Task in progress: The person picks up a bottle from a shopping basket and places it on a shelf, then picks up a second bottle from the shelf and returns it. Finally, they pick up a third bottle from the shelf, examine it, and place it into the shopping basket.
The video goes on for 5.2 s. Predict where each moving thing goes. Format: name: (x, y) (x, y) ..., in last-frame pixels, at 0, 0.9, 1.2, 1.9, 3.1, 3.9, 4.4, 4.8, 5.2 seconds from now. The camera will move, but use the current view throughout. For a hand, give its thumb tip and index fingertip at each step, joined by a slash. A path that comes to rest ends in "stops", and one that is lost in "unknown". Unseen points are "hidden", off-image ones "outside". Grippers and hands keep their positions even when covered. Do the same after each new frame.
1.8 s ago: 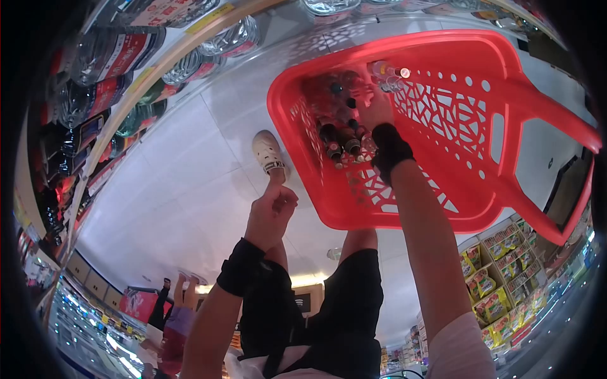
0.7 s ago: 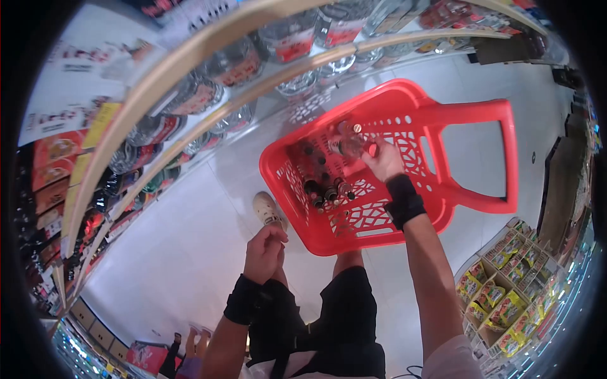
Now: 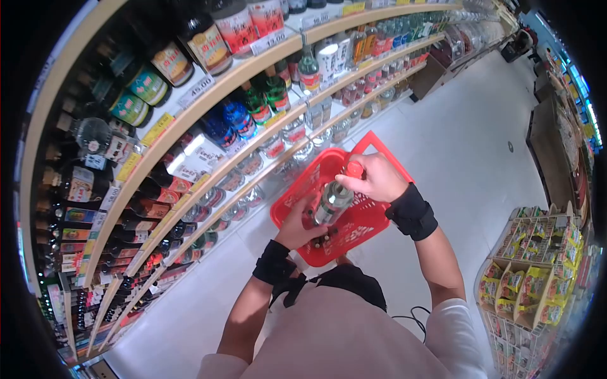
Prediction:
clear liquor bottle with red cap and green-white label: (335, 197) (295, 162) (305, 196) (277, 261) (437, 263) (471, 268) (451, 238) (447, 256) (453, 255)
left hand: (324, 229)/(312, 195) (330, 209)/(291, 195) (335, 268)/(279, 208) (309, 326)/(261, 263) (403, 302)/(420, 250) (425, 291)/(457, 253) (409, 254)/(423, 229) (404, 262)/(439, 257) (410, 257)/(445, 255)
right hand: (342, 179)/(355, 177) (300, 190)/(289, 136) (320, 180)/(294, 126) (321, 236)/(293, 209) (473, 241)/(440, 207) (515, 230)/(492, 220) (489, 202)/(474, 172) (481, 211)/(455, 200) (488, 210)/(470, 207)

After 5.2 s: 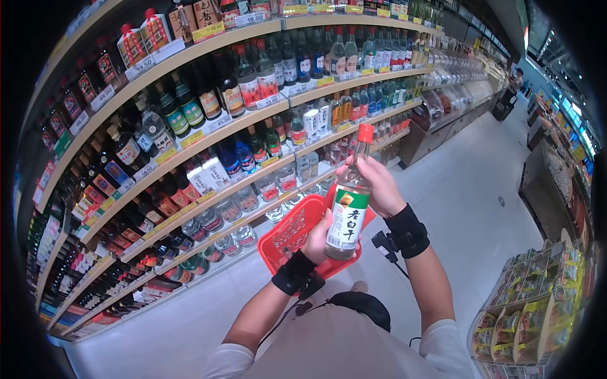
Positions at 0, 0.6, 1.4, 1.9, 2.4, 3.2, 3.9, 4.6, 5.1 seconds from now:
clear liquor bottle with red cap and green-white label: (350, 201) (422, 184) (468, 172) (448, 136) (415, 109) (397, 83) (393, 67) (402, 60) (403, 61)
left hand: (323, 208)/(357, 218) (399, 191)/(419, 198) (456, 174)/(465, 184) (436, 139)/(446, 149) (403, 117)/(414, 123) (390, 91)/(396, 96) (388, 77)/(385, 81) (365, 37)/(353, 32) (352, 36)/(347, 29)
right hand: (361, 160)/(349, 162) (433, 151)/(424, 152) (479, 149)/(471, 148) (454, 117)/(449, 116) (416, 92)/(410, 91) (398, 67)/(391, 69) (400, 62)/(392, 56) stops

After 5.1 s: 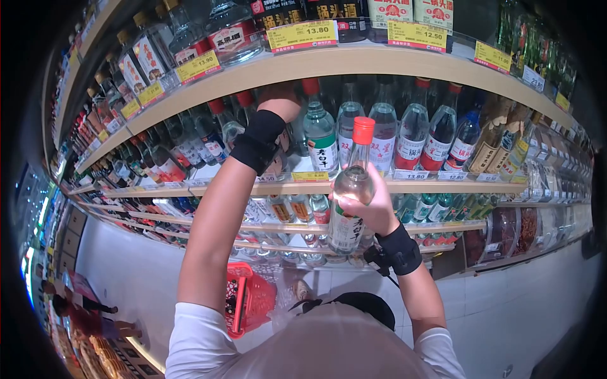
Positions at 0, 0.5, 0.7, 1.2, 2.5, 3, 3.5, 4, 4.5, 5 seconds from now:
clear liquor bottle with red cap and green-white label: (352, 192) (350, 195) (348, 196) (347, 198) (346, 192) (313, 176) (272, 142) (280, 135) (286, 138) (290, 136)
clear liquor bottle with green-white label: (298, 133) (296, 135) (296, 133) (298, 133) (287, 129) (274, 114) (274, 114) hidden hidden hidden
left hand: (301, 93)/(297, 75) (303, 91)/(297, 72) (304, 86)/(300, 68) (299, 86)/(296, 73) (275, 111)/(275, 102) (312, 171)/(301, 141) (271, 130)/(254, 110) (276, 122)/(262, 105) (282, 129)/(275, 108) (288, 117)/(273, 110)
right hand: (340, 200)/(346, 170) (338, 203)/(344, 174) (336, 202)/(341, 175) (333, 203)/(339, 177) (332, 197)/(341, 170) (296, 196)/(312, 144) (311, 187)/(325, 150) (318, 189)/(325, 162) (322, 184)/(326, 163) (323, 186)/(327, 167)

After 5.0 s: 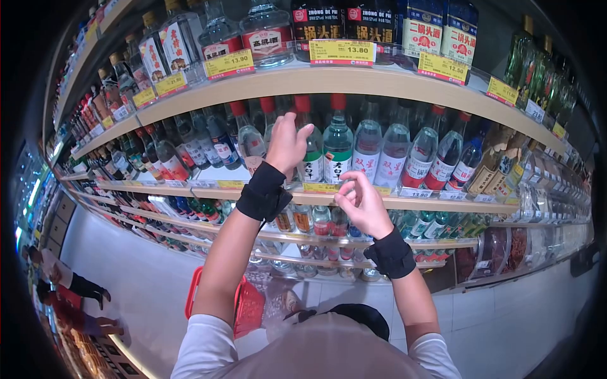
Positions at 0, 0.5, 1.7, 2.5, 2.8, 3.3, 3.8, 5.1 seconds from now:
left hand: (310, 128)/(295, 119) (309, 124)/(295, 124) (279, 230)/(283, 231) (209, 278)/(209, 279) (208, 292)/(209, 294) (218, 318)/(220, 323) (210, 364)/(214, 366) (129, 342)/(130, 345)
right hand: (339, 198)/(343, 180) (349, 196)/(353, 179) (364, 234)/(359, 238) (315, 305)/(306, 302) (306, 328)/(295, 323) (308, 357)/(298, 354) outside (194, 371)/(190, 367)

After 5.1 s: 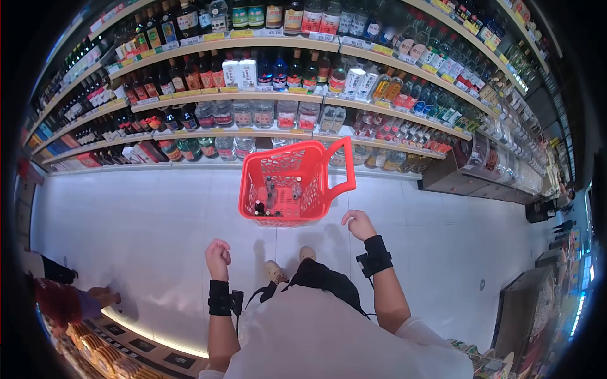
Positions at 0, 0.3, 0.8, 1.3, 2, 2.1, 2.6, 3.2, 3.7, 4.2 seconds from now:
left hand: (221, 247)/(226, 249) (206, 260)/(211, 262) (197, 258)/(200, 256) (194, 240)/(194, 235) (216, 167)/(217, 167) (217, 161)/(220, 163) (209, 131)/(206, 140) (204, 129)/(197, 138) (211, 142)/(207, 150) (228, 158)/(225, 160)
right hand: (354, 224)/(345, 223) (324, 212)/(313, 214) (323, 213)/(314, 215) (299, 189)/(292, 192) (310, 164)/(304, 164) (312, 168)/(307, 166) (301, 181)/(294, 177) (285, 191)/(281, 185) (284, 197)/(281, 195) (289, 202)/(288, 202)

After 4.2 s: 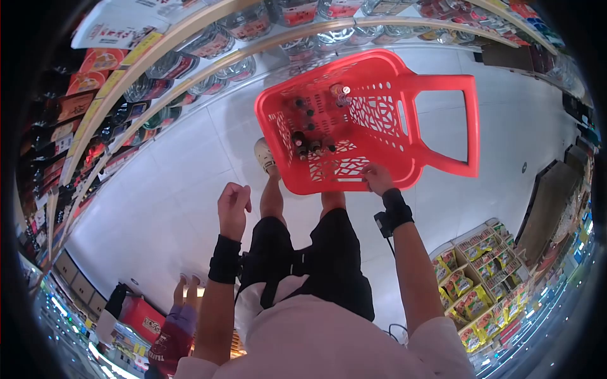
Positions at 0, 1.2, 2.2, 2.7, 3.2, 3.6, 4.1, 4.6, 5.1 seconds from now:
gold-capped clear liquor bottle with small bottle tied on: (340, 94) (340, 94) (356, 121) (374, 172) (407, 218) (438, 308) (545, 361) hidden hidden
left hand: (247, 188)/(245, 195) (284, 171)/(283, 172) (255, 192)/(256, 193) (283, 246)/(283, 239) (391, 291)/(406, 234) (437, 355)/(447, 355) unknown
right hand: (365, 173)/(362, 172) (341, 95)/(347, 90) (365, 131)/(373, 128) (410, 227)/(425, 216) outside unknown

